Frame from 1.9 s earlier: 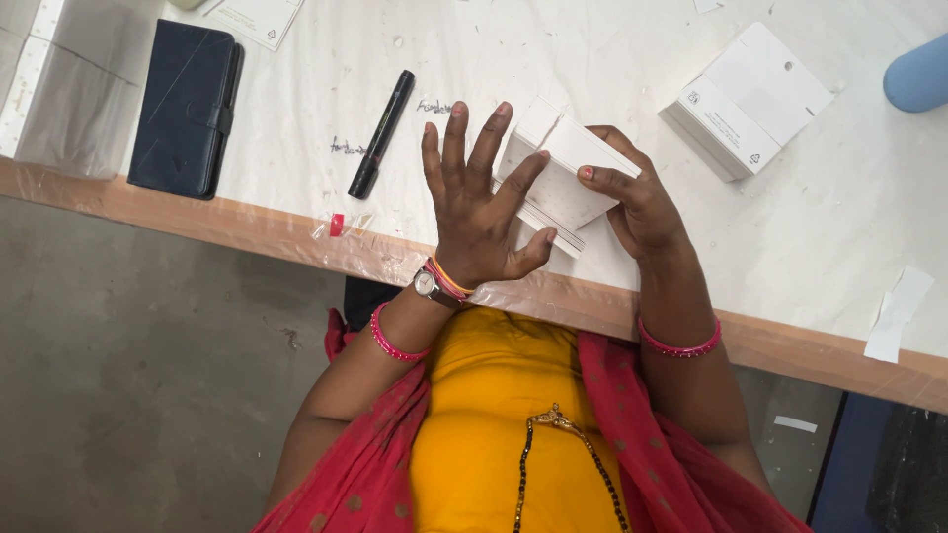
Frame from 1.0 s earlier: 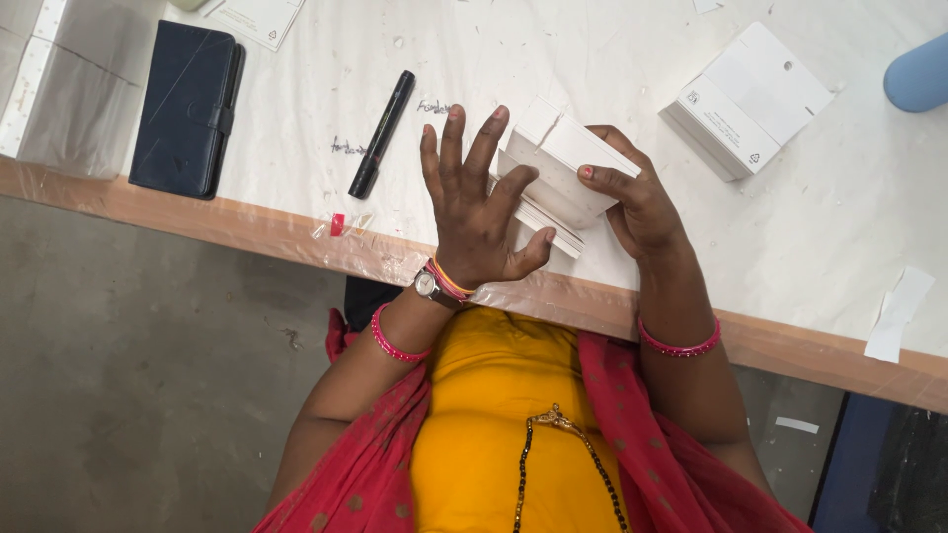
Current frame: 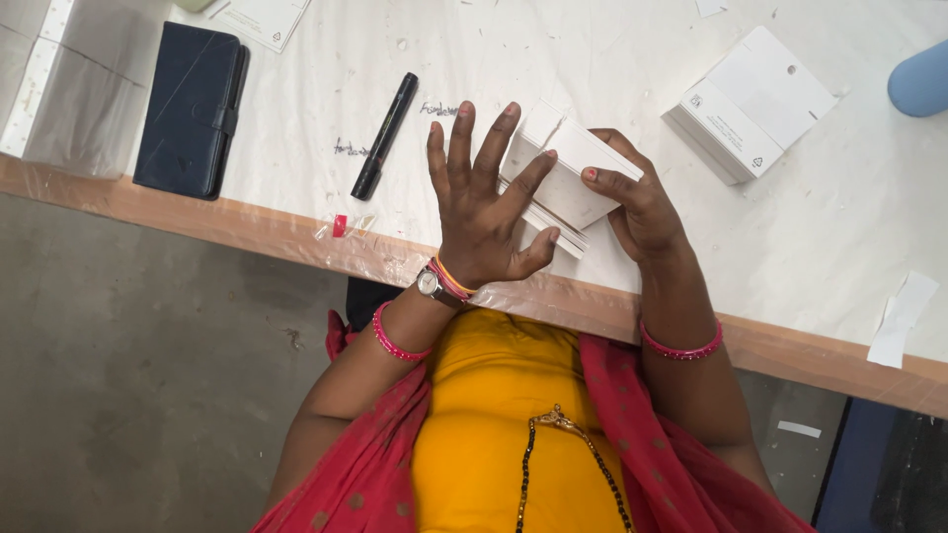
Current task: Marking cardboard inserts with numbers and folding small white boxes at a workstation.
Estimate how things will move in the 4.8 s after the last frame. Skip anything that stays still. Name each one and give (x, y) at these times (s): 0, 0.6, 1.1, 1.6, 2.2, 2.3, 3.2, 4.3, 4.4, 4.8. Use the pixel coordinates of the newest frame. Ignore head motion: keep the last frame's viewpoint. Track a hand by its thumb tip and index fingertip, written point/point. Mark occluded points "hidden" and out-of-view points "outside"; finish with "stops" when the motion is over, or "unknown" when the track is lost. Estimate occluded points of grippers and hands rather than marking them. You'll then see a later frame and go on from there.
left hand: (561, 222)/(553, 152) (557, 227)/(551, 155) (558, 226)/(541, 162) (559, 225)/(548, 153) (557, 222)/(541, 159) (560, 222)/(548, 153) (559, 224)/(547, 156) (560, 220)/(546, 155) (559, 221)/(541, 159) (559, 220)/(538, 164)

